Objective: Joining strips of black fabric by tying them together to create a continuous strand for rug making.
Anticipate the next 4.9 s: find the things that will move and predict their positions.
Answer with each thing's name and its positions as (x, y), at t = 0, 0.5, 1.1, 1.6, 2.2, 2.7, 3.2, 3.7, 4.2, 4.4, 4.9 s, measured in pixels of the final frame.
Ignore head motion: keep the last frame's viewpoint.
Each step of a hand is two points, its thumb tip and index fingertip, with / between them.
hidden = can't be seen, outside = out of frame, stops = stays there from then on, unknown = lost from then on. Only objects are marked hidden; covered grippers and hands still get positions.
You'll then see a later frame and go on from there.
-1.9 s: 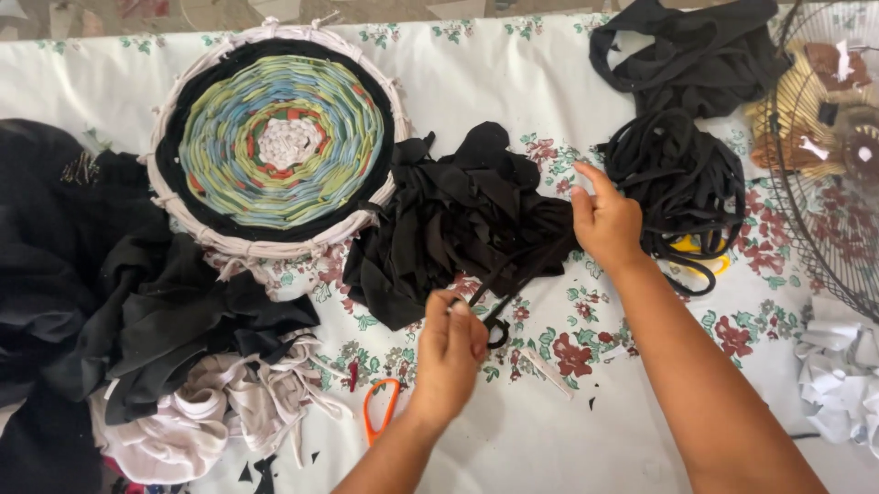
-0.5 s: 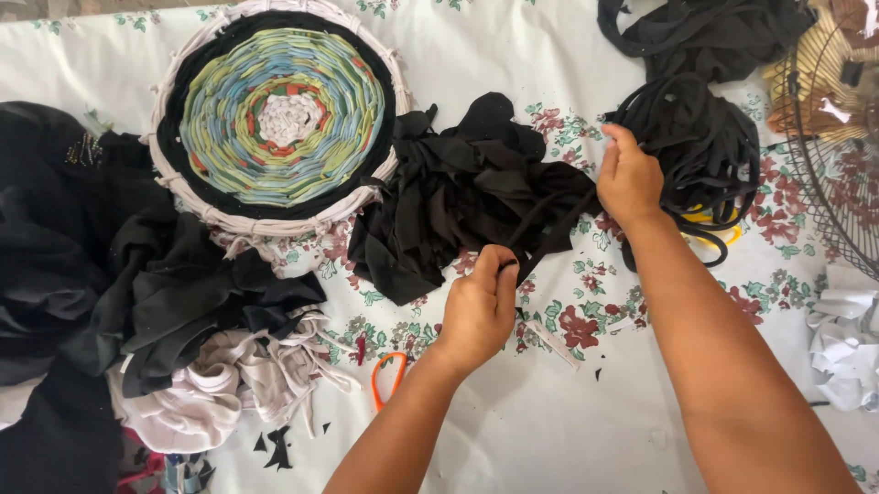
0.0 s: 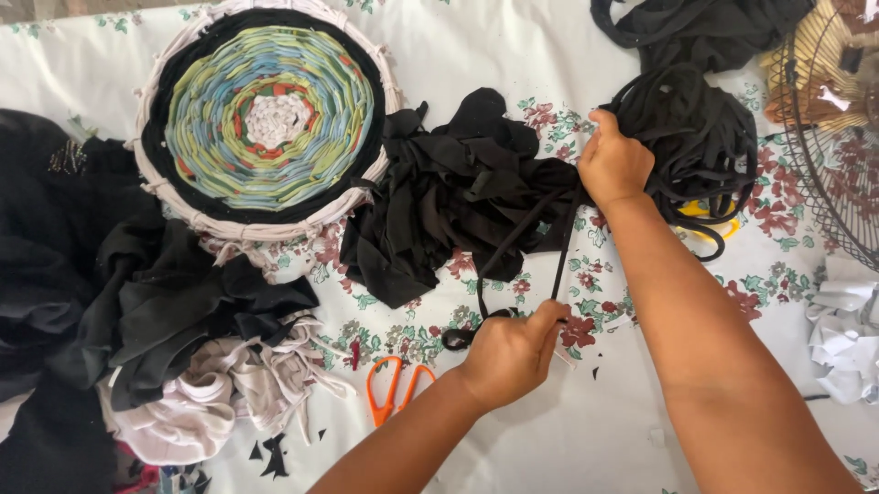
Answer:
black fabric strip: (560, 263) (540, 273) (533, 227) (497, 201) (528, 230) (527, 229) (530, 236) (504, 209) (500, 231) (504, 232) (533, 201)
left hand: (555, 329)/(560, 316) (515, 341)/(535, 325) (494, 294)/(493, 284) (493, 188)/(487, 181) (462, 241)/(456, 234) (454, 245)/(448, 240) (455, 244)/(450, 238) (493, 196)/(490, 185) (428, 201)/(423, 195) (416, 203)/(411, 198) (451, 224)/(446, 218)
right hand: (598, 129)/(591, 114) (593, 131)/(588, 119) (590, 121)/(582, 109) (509, 176)/(500, 148) (600, 153)/(592, 147) (611, 157)/(600, 146) (609, 164)/(602, 150) (507, 181)/(491, 149) (547, 227)/(533, 215) (576, 240)/(560, 227) (612, 143)/(609, 152)

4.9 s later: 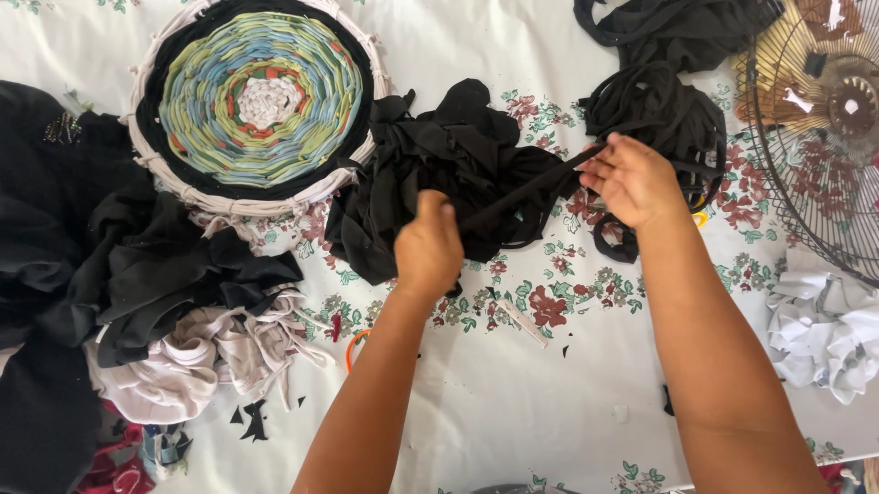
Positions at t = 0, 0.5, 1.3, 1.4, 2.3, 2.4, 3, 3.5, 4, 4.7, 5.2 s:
black fabric strip: (525, 189) (543, 211) (554, 214) (555, 214) (538, 229) (545, 236) (525, 209) (531, 214) (520, 226) (514, 232) (513, 233)
left hand: (447, 206)/(442, 201) (457, 253)/(462, 245) (463, 249)/(461, 245) (463, 247)/(462, 242) (505, 228)/(499, 217) (531, 230)/(524, 217) (525, 208)/(517, 213) (522, 219)/(512, 223) (516, 218)/(510, 223) (510, 225)/(505, 230) (513, 232)/(505, 237)
right hand: (602, 138)/(598, 147) (654, 111)/(641, 131) (665, 113)/(665, 128) (666, 115)/(665, 130) (570, 179)/(570, 197) (557, 195)/(552, 205) (548, 207)/(536, 212) (550, 204)/(543, 199) (538, 220)/(525, 213) (530, 233)/(544, 202) (532, 236)/(530, 215)

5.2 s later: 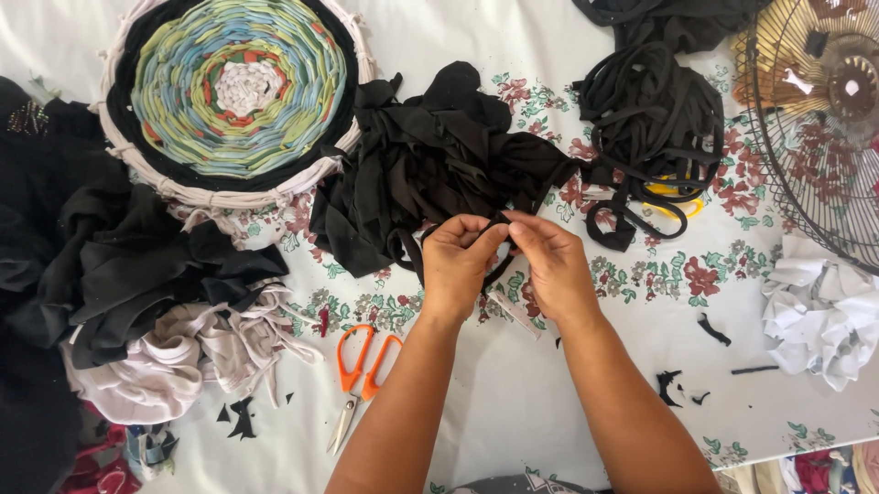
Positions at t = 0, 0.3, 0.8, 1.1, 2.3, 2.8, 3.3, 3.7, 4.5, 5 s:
black fabric strip: (500, 225) (510, 231) (497, 238) (494, 240) (508, 245) (516, 254) (512, 265) (507, 262) (508, 267) (503, 274)
left hand: (500, 224)/(492, 229) (495, 226)/(501, 227) (481, 227)/(483, 219) (482, 225)/(484, 219) (498, 244)/(491, 215) (506, 250)/(498, 210) (499, 251)/(508, 253) (501, 251)/(507, 245) (497, 253)/(504, 252) (498, 260)/(502, 263)
right hand: (519, 227)/(518, 206) (523, 226)/(518, 219) (514, 234)/(509, 225) (506, 242)/(504, 234) (509, 246)/(507, 242) (519, 247)/(514, 238) (518, 253)/(516, 250) (514, 253)/(514, 248) (517, 257)/(514, 252) (512, 269)/(509, 262)

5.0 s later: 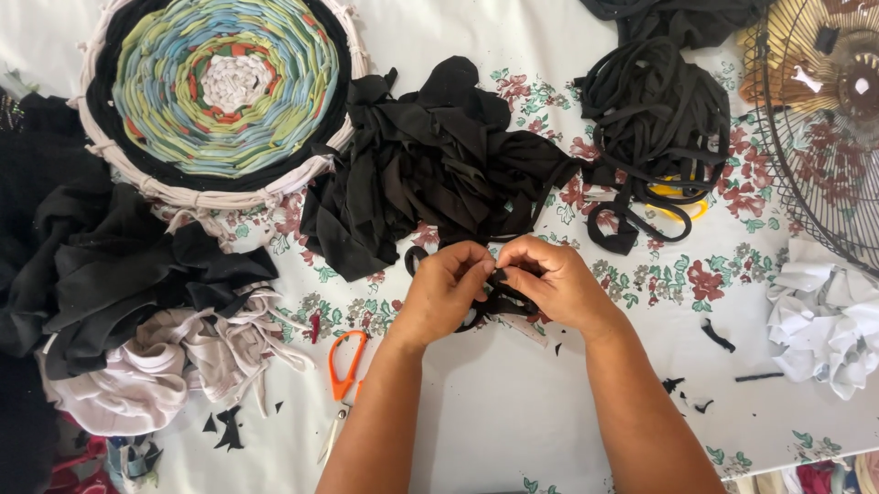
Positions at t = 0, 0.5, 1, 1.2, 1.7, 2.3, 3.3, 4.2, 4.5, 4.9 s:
black fabric strip: (496, 279) (468, 255) (505, 255) (495, 251) (503, 262) (505, 257) (500, 268) (492, 277) (498, 273) (498, 251)
left hand: (490, 264)/(494, 268) (390, 220)/(405, 219) (470, 246)/(453, 220) (464, 247)/(469, 242) (481, 263)/(476, 213) (478, 261)/(487, 211) (471, 256)/(481, 209) (469, 273)/(482, 217) (497, 285)/(499, 265) (487, 256)/(480, 248)
right hand: (504, 273)/(501, 267) (505, 267)/(510, 264) (529, 251)/(530, 242) (520, 258)/(520, 253) (518, 257)/(518, 252) (523, 256)/(523, 251) (519, 263)/(512, 256) (507, 285)/(510, 278) (517, 276)/(511, 271) (512, 255)/(516, 248)

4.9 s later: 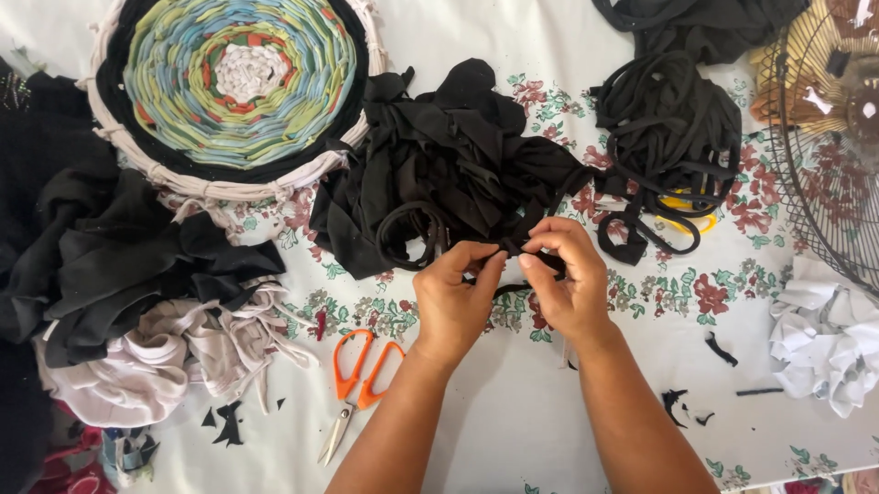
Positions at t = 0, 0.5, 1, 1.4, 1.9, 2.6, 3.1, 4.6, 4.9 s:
left hand: (500, 255)/(493, 247) (495, 257)/(496, 257) (480, 249)/(484, 251) (489, 254)/(488, 254) (479, 250)/(485, 257) (488, 258)/(483, 255) (487, 253)/(490, 253) (505, 264)/(501, 258) (499, 257)/(495, 249)
right hand: (525, 256)/(529, 249) (529, 250)/(531, 250) (529, 246)/(522, 249) (518, 256)/(514, 255) (527, 251)/(526, 253) (528, 254)/(519, 250) (523, 257)/(524, 253) (558, 226)/(537, 249) (542, 237)/(521, 249)

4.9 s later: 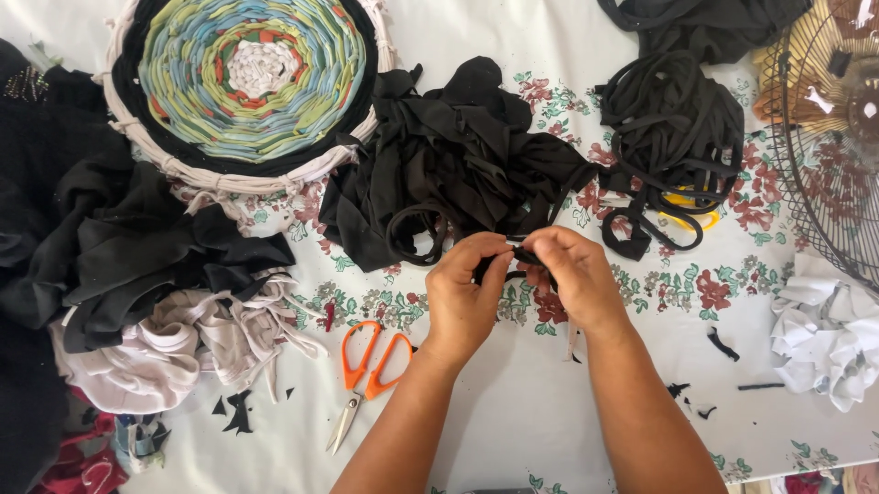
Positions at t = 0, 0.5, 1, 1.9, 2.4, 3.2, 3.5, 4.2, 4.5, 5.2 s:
black fabric strip: (522, 255) (513, 255) (521, 259) (526, 254) (517, 267) (518, 234) (515, 232) (527, 215) (536, 220) (441, 187)
left hand: (505, 254)/(502, 245) (488, 249)/(498, 253) (509, 260)/(510, 262) (510, 262)/(510, 261) (506, 273)/(498, 253) (488, 268)/(479, 273) (476, 266)/(470, 268) (485, 230)/(480, 267) (515, 255)/(495, 297) (338, 103)/(353, 119)
right hand: (548, 235)/(527, 246) (544, 249)/(540, 247) (524, 261)/(533, 251) (541, 244)/(540, 246) (528, 217)/(526, 237) (542, 162)/(560, 196) (545, 156)/(563, 190) (559, 139)/(577, 177) (561, 130)/(573, 165) (487, 218)/(486, 226)

